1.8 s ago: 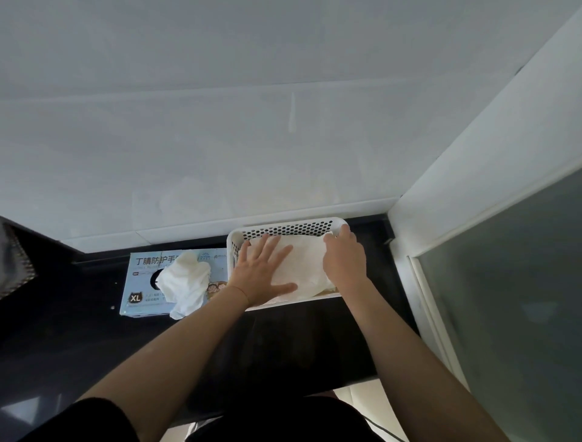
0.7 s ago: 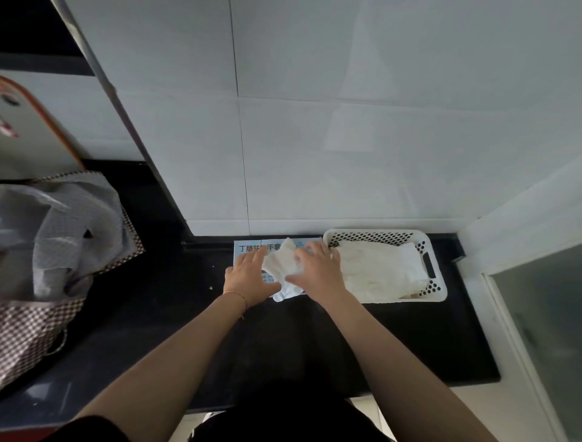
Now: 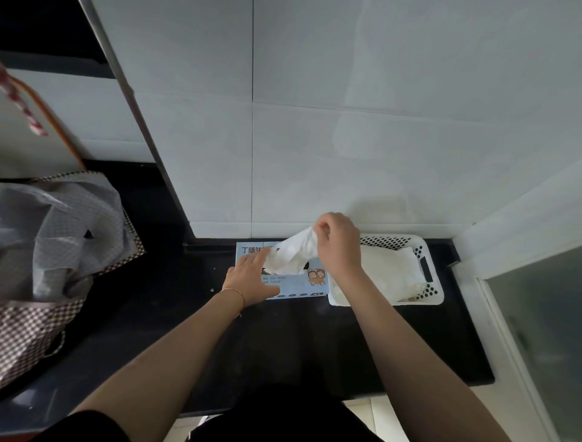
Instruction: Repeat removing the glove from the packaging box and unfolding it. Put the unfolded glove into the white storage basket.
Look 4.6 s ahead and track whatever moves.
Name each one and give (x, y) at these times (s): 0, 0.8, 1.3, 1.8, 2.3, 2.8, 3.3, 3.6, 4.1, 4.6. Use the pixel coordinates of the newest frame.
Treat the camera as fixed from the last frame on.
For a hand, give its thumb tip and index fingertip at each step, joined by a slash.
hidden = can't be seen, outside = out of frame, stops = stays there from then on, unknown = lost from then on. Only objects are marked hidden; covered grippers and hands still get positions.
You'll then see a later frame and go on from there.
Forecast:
white disposable glove: (296, 250) (308, 250) (307, 246) (310, 250) (305, 252) (359, 232) (366, 268) (381, 270) (397, 267) (394, 269)
left hand: (276, 288)/(268, 247) (305, 223)/(298, 231) (293, 216)/(291, 234) (302, 220)/(303, 222) (309, 225)/(303, 226) (327, 233)/(312, 246) (348, 244)/(343, 250) (361, 241)/(363, 243) (387, 280)/(376, 255) (382, 297)/(372, 255)
right hand: (322, 227)/(319, 230) (313, 212)/(317, 220) (323, 207)/(332, 222) (325, 209)/(331, 200) (333, 223)/(329, 218) (381, 195)/(381, 197) (398, 258)/(390, 257) (407, 266)/(398, 254) (421, 264)/(414, 256) (380, 288)/(387, 257)

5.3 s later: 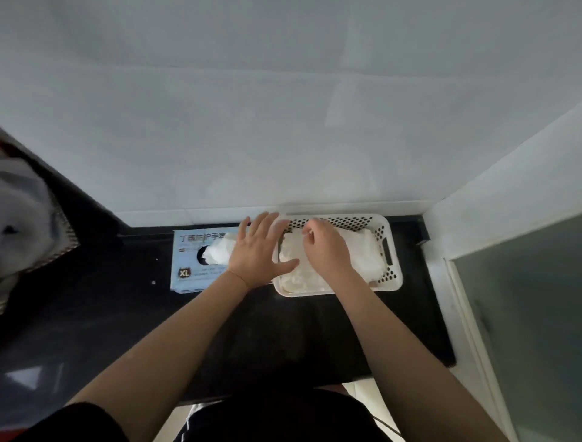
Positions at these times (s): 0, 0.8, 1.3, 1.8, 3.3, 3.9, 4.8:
white disposable glove: (220, 250) (215, 224) (215, 233) (203, 232) (247, 235) (294, 251) (331, 257)
left hand: (298, 259)/(286, 221) (208, 271)/(197, 228) (209, 232)/(207, 219) (171, 209)/(170, 219) (234, 234)/(217, 240) (286, 217)/(276, 229) (337, 275)/(331, 239)
right hand: (308, 231)/(306, 232) (231, 185)/(231, 185) (213, 197)/(211, 198) (210, 229)/(225, 244) (252, 209)/(256, 214) (340, 225)/(338, 231) (366, 251)/(364, 233)

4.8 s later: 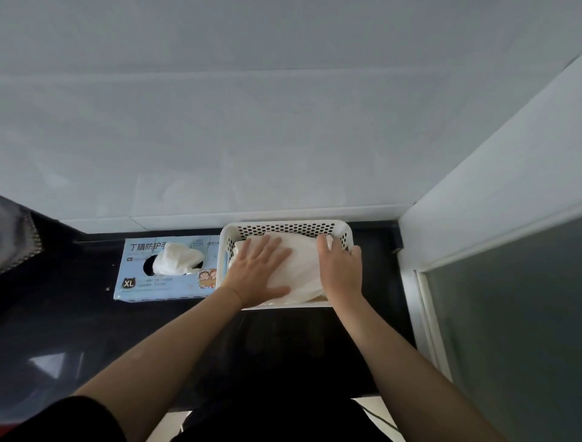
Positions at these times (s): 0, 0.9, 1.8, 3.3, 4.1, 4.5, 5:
white disposable glove: (177, 259) (177, 259) (189, 234) (155, 263) (190, 247) (225, 247) (236, 273)
left hand: (289, 286)/(289, 246) (209, 257)/(206, 227) (147, 289)/(146, 245) (92, 246)/(95, 250) (136, 255)/(135, 261) (167, 237)/(172, 238) (217, 254)/(236, 217)
right hand: (327, 260)/(325, 240) (234, 257)/(233, 252) (162, 222)/(159, 224) (101, 266)/(101, 271) (182, 204)/(176, 200) (240, 211)/(241, 216) (195, 224)/(202, 234)

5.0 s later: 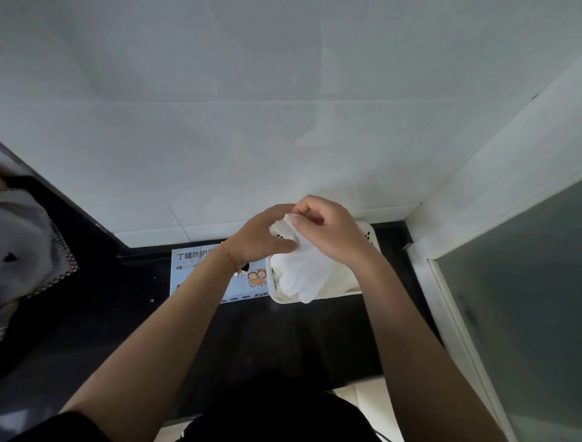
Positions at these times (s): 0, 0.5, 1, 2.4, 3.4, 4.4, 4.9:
white disposable glove: (305, 262) (304, 225) (297, 250) (350, 257) (297, 276) stops
white disposable glove: (224, 264) (224, 264) (224, 264) (224, 264) (221, 261) (222, 233) (238, 234)
left hand: (292, 245)/(305, 214) (300, 240)/(292, 241) (286, 239)/(279, 247) (337, 280)/(326, 244) (204, 282)/(195, 249) (198, 227)/(189, 244) (187, 232)/(198, 219)
right hand: (290, 216)/(295, 223) (311, 197)/(309, 200) (335, 230)/(329, 229) (358, 251)/(356, 249) (236, 254)/(232, 263) (193, 223)/(213, 217) (212, 226)/(238, 243)

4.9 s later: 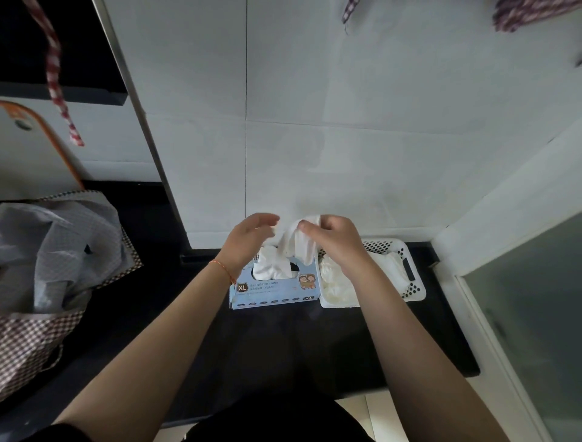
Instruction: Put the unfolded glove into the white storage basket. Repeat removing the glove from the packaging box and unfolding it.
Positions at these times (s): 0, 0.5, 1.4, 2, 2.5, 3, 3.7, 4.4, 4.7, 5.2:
white disposable glove: (298, 240) (298, 255) (333, 253) (366, 273) (382, 273) (363, 280) stops
white disposable glove: (272, 264) (272, 264) (272, 264) (272, 264) (272, 264) (272, 264) (272, 264) (263, 265) (266, 261) (280, 230)
left hand: (273, 230)/(280, 220) (284, 235)/(289, 241) (316, 250)/(314, 257) (335, 246)/(344, 247) (381, 280)/(370, 258) (368, 297)/(355, 255) (356, 273)/(347, 247) (252, 284)/(245, 256) (250, 285)/(246, 257) (248, 243)/(243, 223)
right hand: (301, 224)/(317, 241) (311, 213)/(317, 221) (352, 223)/(358, 229) (398, 260)/(394, 259) (398, 262)/(388, 257) (397, 268)/(392, 252) (365, 261)/(361, 252) (269, 269)/(272, 269) (287, 251)/(285, 260) (298, 211)/(297, 212)

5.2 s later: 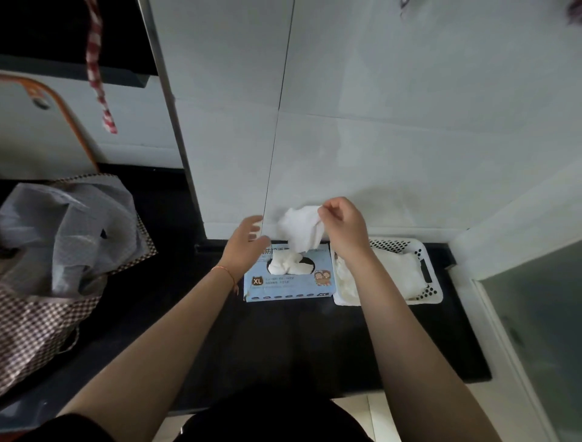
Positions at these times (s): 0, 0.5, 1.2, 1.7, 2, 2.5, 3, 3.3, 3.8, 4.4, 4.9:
white disposable glove: (303, 227) (303, 249) (321, 254) (318, 265) (321, 258) (336, 249) (353, 262) (367, 264) (388, 274) (383, 276) (386, 269)
left hand: (268, 238)/(263, 217) (288, 223)/(292, 229) (323, 243)/(313, 242) (322, 240)/(318, 239) (313, 249)/(315, 244) (318, 251)/(314, 254) (328, 245)/(324, 250) (342, 252)/(340, 257) (384, 256)/(382, 247) (382, 297)/(373, 255) (396, 276)/(376, 240)
right hand: (322, 208)/(322, 208) (307, 244)/(313, 234) (321, 229)/(330, 235) (329, 230)/(333, 238) (349, 229)/(352, 225) (374, 205)/(367, 204) (389, 232)/(399, 213) (418, 253)/(414, 244) (417, 270)/(405, 254) (408, 271)/(404, 257) (403, 256)/(398, 243)

